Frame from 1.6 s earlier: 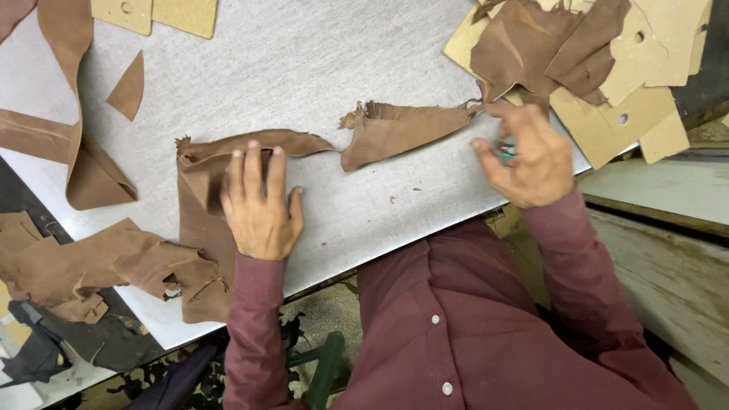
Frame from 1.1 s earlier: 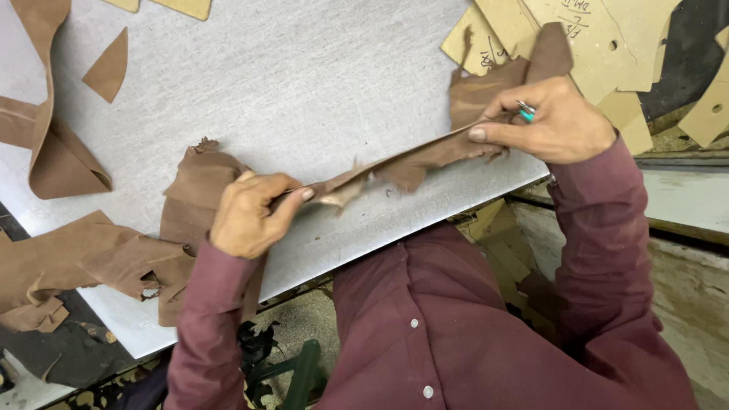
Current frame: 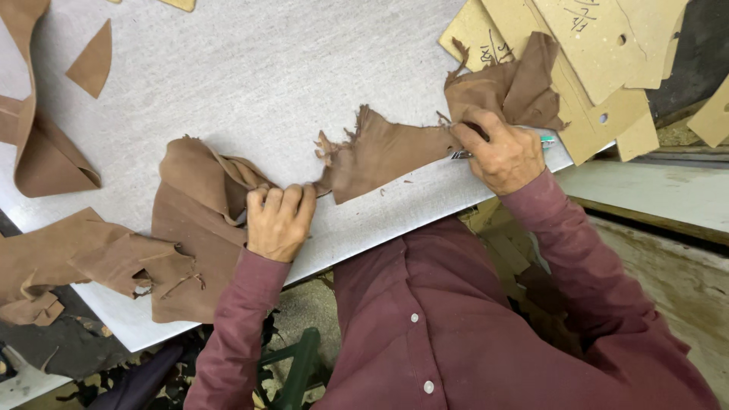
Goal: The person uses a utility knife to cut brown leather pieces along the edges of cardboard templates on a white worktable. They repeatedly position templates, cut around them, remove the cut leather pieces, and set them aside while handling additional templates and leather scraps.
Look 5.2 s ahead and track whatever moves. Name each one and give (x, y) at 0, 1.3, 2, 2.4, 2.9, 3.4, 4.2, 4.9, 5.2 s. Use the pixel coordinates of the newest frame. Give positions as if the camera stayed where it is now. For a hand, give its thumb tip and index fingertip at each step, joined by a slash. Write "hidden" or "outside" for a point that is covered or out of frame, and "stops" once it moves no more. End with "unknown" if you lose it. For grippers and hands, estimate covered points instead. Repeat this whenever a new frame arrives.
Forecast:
teal utility knife: (501, 148) (473, 215) (619, 146) (631, 91) (652, 89) (719, 152) (454, 153) (602, 131) (691, 125)
large brown leather piece: (199, 216) (218, 205) stops
narrow cardboard strip template: hidden hidden hidden (618, 58) (615, 58) outside (380, 160) outside outside
left hand: (305, 192)/(305, 180) (338, 179)/(328, 152) (453, 209)/(412, 143) (547, 171)/(549, 112) (557, 164)/(577, 94) (546, 193)/(565, 167) (314, 201)/(306, 197) (526, 176)/(543, 141) (534, 172)/(567, 99)
right hand: (474, 143)/(458, 126) (455, 200)/(440, 152) (610, 126)/(647, 104) (616, 81)/(643, 69) (630, 76)/(638, 74) (713, 108)/outside (430, 149)/(424, 142) (584, 107)/(596, 89) (662, 106)/outside

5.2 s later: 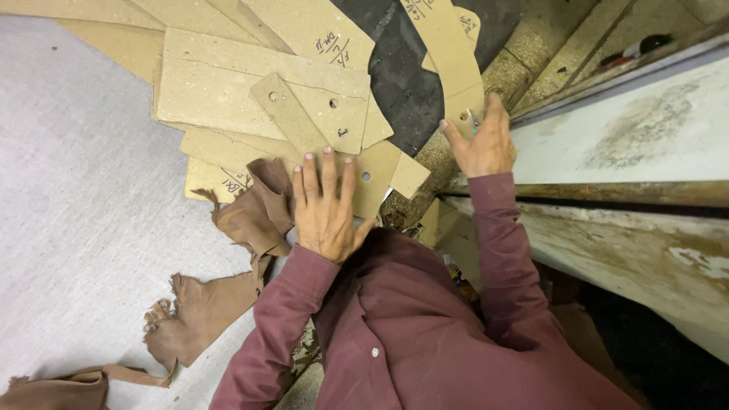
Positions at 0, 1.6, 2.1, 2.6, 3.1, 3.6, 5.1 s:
teal utility knife: (475, 121) (353, 75) (353, 109) (352, 137) (396, 156) (393, 163) (490, 51)
crumpled brown leather offcut: (253, 213) (267, 199) (243, 245) (257, 234) stops
short rectangular cardboard template marked BX1/S: (219, 180) (219, 180) (219, 180) (243, 173) (170, 195) (216, 100) (216, 100)
long rectangular cardboard template with hole: (285, 157) (285, 157) (285, 157) (245, 126) (288, 125) (250, 133) (194, 178)
wide cardboard template marked F/L: (262, 89) (139, 99) (106, 100) (60, 100) stops
plain square-ended cardboard template: (408, 177) (309, 85) (299, 74) (290, 64) stops
left hand: (372, 222)/(350, 160) (283, 179)/(188, 156) (251, 241)/(231, 218) (256, 186)/(184, 161) (144, 216)/(139, 219) (277, 196)/(254, 174) (299, 291)/(229, 277)
right hand: (445, 117)/(499, 83) (300, 54)/(307, 58) unknown

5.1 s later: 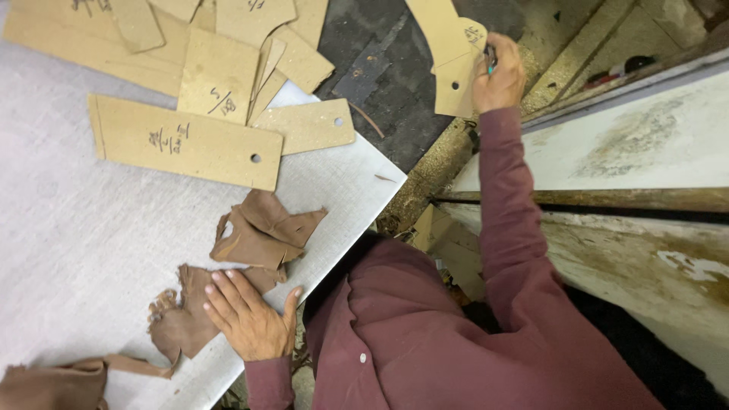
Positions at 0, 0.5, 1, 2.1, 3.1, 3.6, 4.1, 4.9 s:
teal utility knife: (491, 63) hidden hidden (270, 299) (272, 297) (276, 296) (288, 299) (257, 284)
small rounded cardboard template: (467, 43) hidden hidden (180, 330) (175, 329) (179, 329) (180, 327) (190, 322)
left hand: (299, 289)/(229, 273) (267, 308)/(185, 315) (279, 343)/(241, 335) (189, 313)/(154, 317) (231, 327)/(208, 313) (238, 320)/(214, 317) (231, 324)/(208, 324) (302, 313)/(251, 287)

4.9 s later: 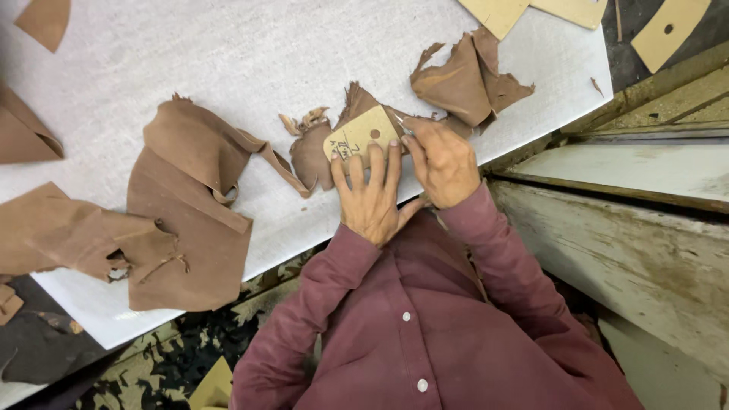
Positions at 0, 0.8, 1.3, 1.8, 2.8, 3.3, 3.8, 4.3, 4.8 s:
teal utility knife: (424, 139) (457, 185) (386, 97) (487, 59) (444, 144) (426, 181) (512, 121) (454, 113) (460, 115)
crumpled brown leather offcut: (469, 83) (469, 83) (469, 83) (491, 76) (519, 81) (519, 81) (529, 53) (508, 91) (508, 91)
small frayed triangular leather scrap: hidden hidden hidden (391, 86) (409, 98) stops
small rounded cardboard template: (361, 140) (372, 136) (360, 152) (365, 141) (411, 155) (404, 157) (387, 146) (401, 126) (262, 189)
left hand: (421, 198)/(392, 147) (431, 207)/(394, 146) (437, 214)/(396, 153) (429, 211)/(390, 151) (399, 140)/(416, 122) (380, 156)/(398, 130) (368, 148)/(382, 130) (391, 137)/(386, 118) (251, 209)/(262, 197)
right hand: (412, 139)/(410, 119) (443, 180)/(438, 163) (356, 136)/(334, 131) (454, 74)/(440, 69) (360, 200)/(350, 181) (389, 198)/(371, 178) (503, 131)/(485, 116) (427, 111)/(431, 87) (431, 113)/(446, 114)

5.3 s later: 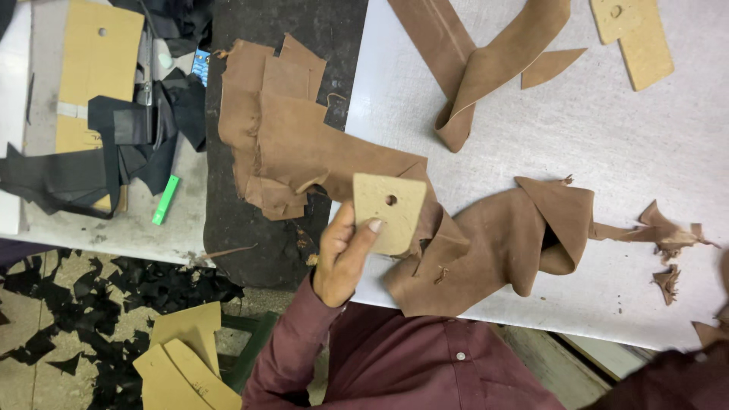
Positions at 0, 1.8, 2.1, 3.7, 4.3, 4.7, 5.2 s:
teal utility knife: hidden (527, 160) (558, 193) (600, 297) outside (545, 299) (567, 357)
large brown leather piece: (507, 239) (507, 239) (507, 239) (507, 239) (462, 218) (504, 275) (555, 369)
small rounded cardboard template: (386, 213) hidden hidden hidden hidden (420, 103) (420, 103)
right hand: (679, 268)/(700, 263) (481, 150)/(484, 129) (514, 181)/(517, 161) (585, 272)/(616, 259) (703, 212)/(715, 207) (526, 296)/(545, 257) (532, 324)/(536, 299)

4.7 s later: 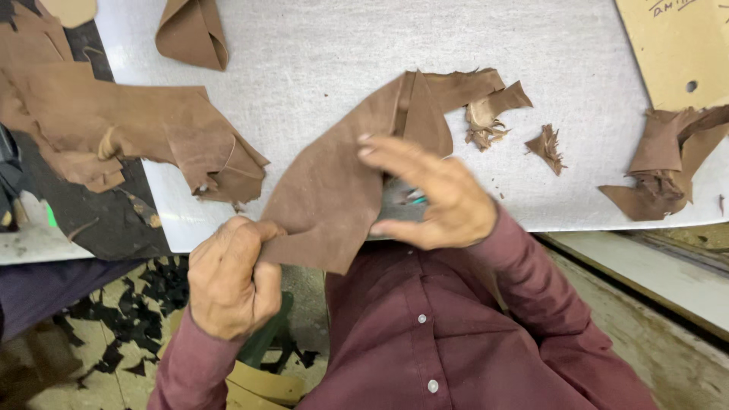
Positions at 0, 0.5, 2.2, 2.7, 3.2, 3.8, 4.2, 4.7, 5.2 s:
teal utility knife: (415, 198) (423, 255) hidden (530, 183) (586, 184) (573, 165) (541, 198) (549, 230) (480, 290)
large brown leather piece: (342, 182) (331, 266) (379, 73) (441, 100) (443, 110) (440, 112) (415, 124) (424, 152) (430, 130)
left hand: (246, 265)/(256, 249) (287, 383)/(281, 346) (376, 160)/(364, 149) (432, 184)/(419, 120) (461, 239)/(452, 157) (378, 192)/(350, 187) (346, 193)/(323, 186) outside (421, 263)/(403, 210)
right hand: (396, 202)/(396, 149) (380, 228)/(374, 198) unknown

